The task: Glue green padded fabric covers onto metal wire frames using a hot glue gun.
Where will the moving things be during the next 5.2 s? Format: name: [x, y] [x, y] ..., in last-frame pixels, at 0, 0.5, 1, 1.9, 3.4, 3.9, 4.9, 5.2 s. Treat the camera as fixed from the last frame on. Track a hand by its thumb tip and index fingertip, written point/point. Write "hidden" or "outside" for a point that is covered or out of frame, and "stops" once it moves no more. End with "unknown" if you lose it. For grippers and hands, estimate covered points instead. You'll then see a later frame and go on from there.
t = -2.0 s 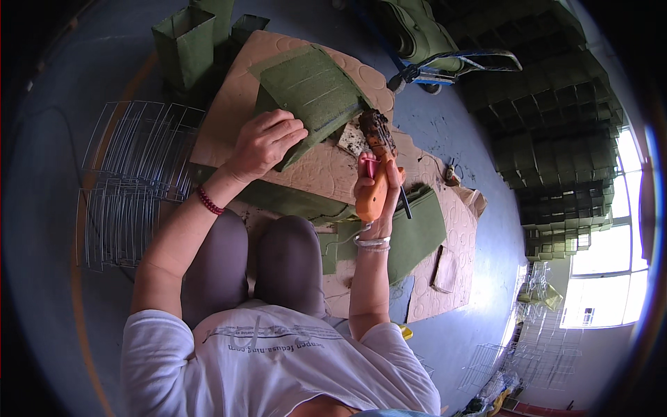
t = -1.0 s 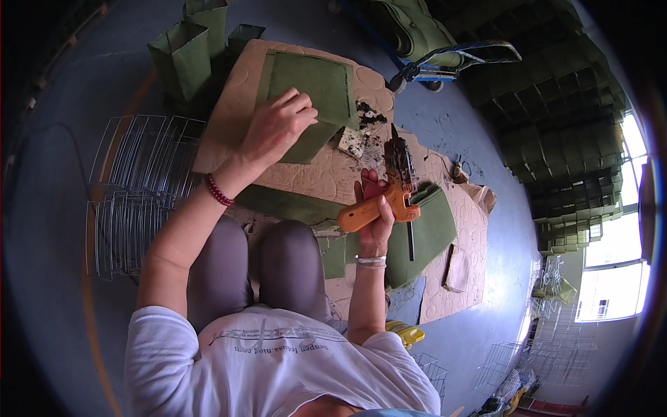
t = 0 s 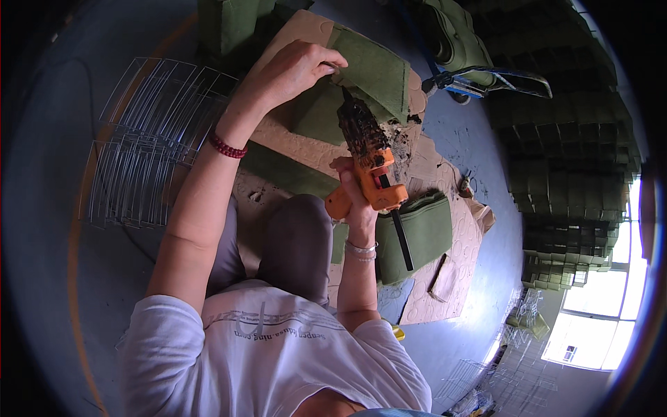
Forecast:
orange hot glue gun: [370, 162] [362, 156] [364, 157] [377, 166] [392, 175] [399, 179] [411, 184] [413, 185]
right hand: [342, 174]/[342, 164] [334, 170]/[332, 165] [336, 170]/[334, 165] [350, 173]/[349, 164] [367, 180]/[371, 168] [373, 182]/[375, 173] [387, 186]/[391, 177] [389, 186]/[392, 179]

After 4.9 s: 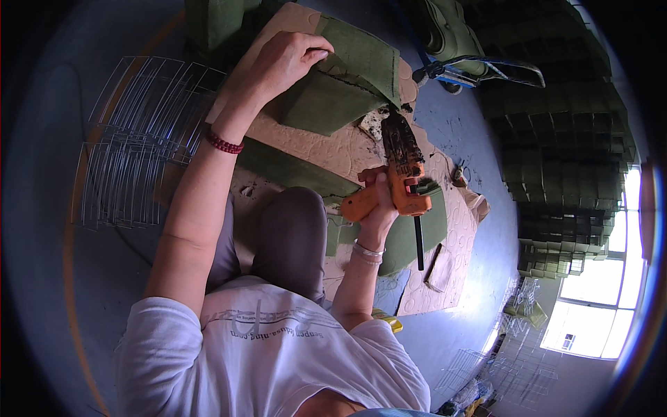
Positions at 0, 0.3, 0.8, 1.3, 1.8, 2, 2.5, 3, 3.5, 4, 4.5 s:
orange hot glue gun: [403, 173] [405, 173] [407, 171] [414, 172] [423, 167] [427, 164] [424, 172] [414, 175] [403, 172] [402, 172] [398, 170]
green fabric-covered box frame: [344, 75] [343, 76] [342, 74] [332, 82] [333, 91] [333, 92] [330, 93] [332, 91] [333, 86] stops
left hand: [324, 54]/[327, 48] [326, 54]/[329, 47] [326, 53]/[328, 47] [330, 51]/[331, 46] [332, 43]/[331, 44] [333, 44]/[333, 45] [329, 46]/[330, 46] stops
right hand: [379, 175]/[382, 166] [381, 176]/[383, 168] [383, 172]/[388, 162] [392, 170]/[392, 165] [405, 165]/[399, 164] [408, 161]/[400, 163] [406, 171]/[399, 170] [395, 170]/[391, 171] [381, 171]/[382, 164] [380, 170]/[383, 162] [374, 168]/[378, 156]

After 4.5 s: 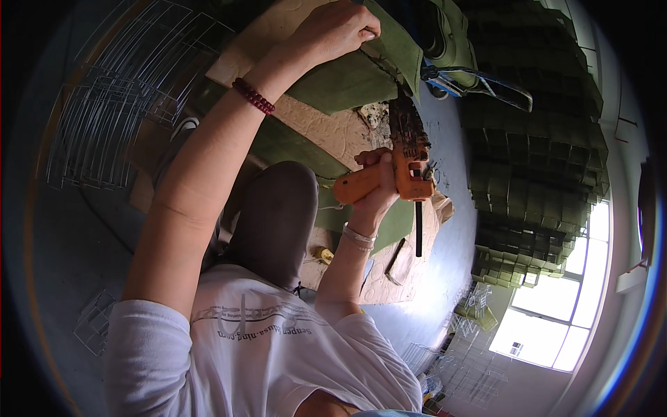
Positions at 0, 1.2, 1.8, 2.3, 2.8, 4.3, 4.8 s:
orange hot glue gun: [407, 162] [405, 150] [398, 139] [396, 139] [396, 133] [385, 151] [386, 151]
green fabric-covered box frame: [363, 66] [364, 60] [366, 58] [367, 60] [368, 57] [381, 66] [379, 66]
left hand: [372, 30]/[370, 29] [369, 35]/[370, 30] [368, 35]/[371, 31] [367, 37]/[368, 36] [367, 35]/[369, 32] [344, 44]/[351, 41] unknown
right hand: [385, 155]/[389, 144] [369, 147]/[371, 140] [352, 139]/[355, 130] [348, 137]/[350, 130] [349, 133]/[349, 125] [376, 140]/[369, 135] [363, 142]/[353, 146]

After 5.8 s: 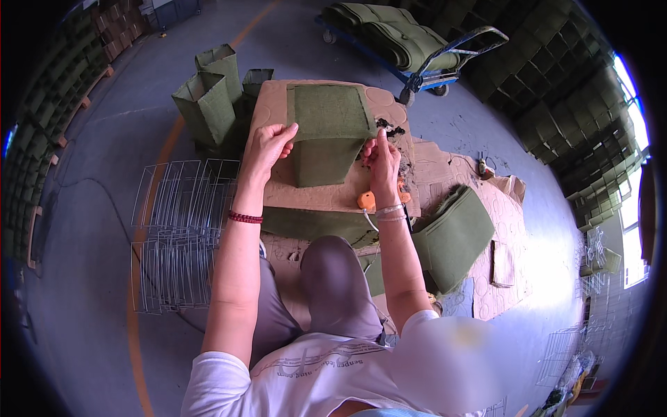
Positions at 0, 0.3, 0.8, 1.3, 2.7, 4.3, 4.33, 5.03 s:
left hand: [296, 124]/[293, 141] [296, 125]/[290, 144] [293, 133]/[285, 147] [294, 135]/[285, 147] [295, 137]/[293, 146] [310, 142]/[309, 149] stops
right hand: [383, 131]/[368, 145] [379, 131]/[368, 144] [373, 138]/[366, 146] [371, 140]/[365, 146] [316, 139]/[309, 146] [326, 138]/[319, 146] [326, 138]/[319, 146] [339, 137]/[331, 143]

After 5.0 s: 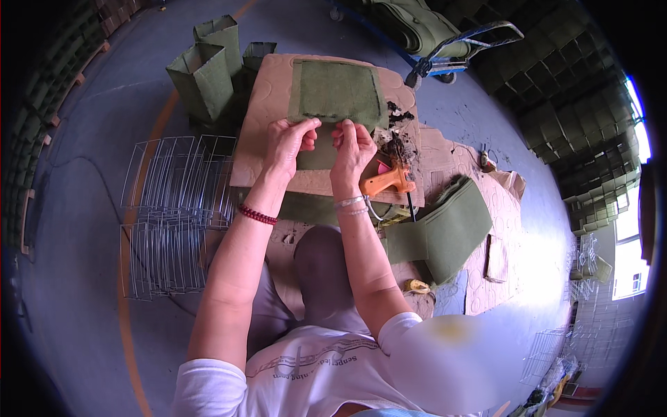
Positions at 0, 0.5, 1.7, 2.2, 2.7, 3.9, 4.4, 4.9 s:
right hand: [349, 119]/[339, 126] [344, 119]/[333, 126] [374, 123]/[361, 132] [380, 124]/[370, 131] [376, 125]/[364, 130] [357, 119]/[349, 125] [344, 120]/[335, 129] [342, 119]/[333, 126]

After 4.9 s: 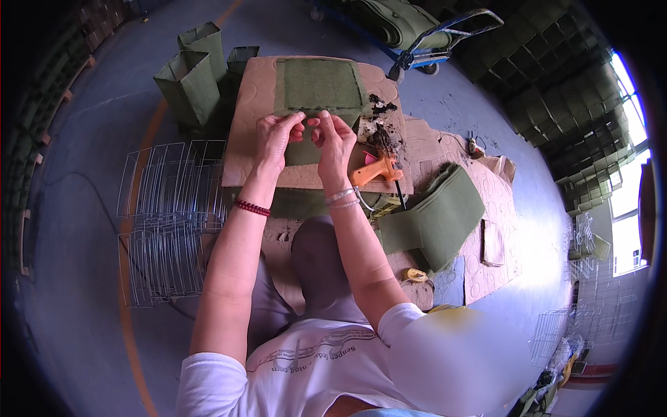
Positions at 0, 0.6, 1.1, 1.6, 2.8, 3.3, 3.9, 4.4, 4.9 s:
right hand: [326, 111]/[317, 120] [333, 111]/[321, 123] [363, 111]/[349, 121] [360, 112]/[353, 119] [351, 112]/[343, 120] [367, 103]/[360, 113] [370, 163]/[376, 169] [357, 161]/[372, 173] [379, 156]/[378, 159]

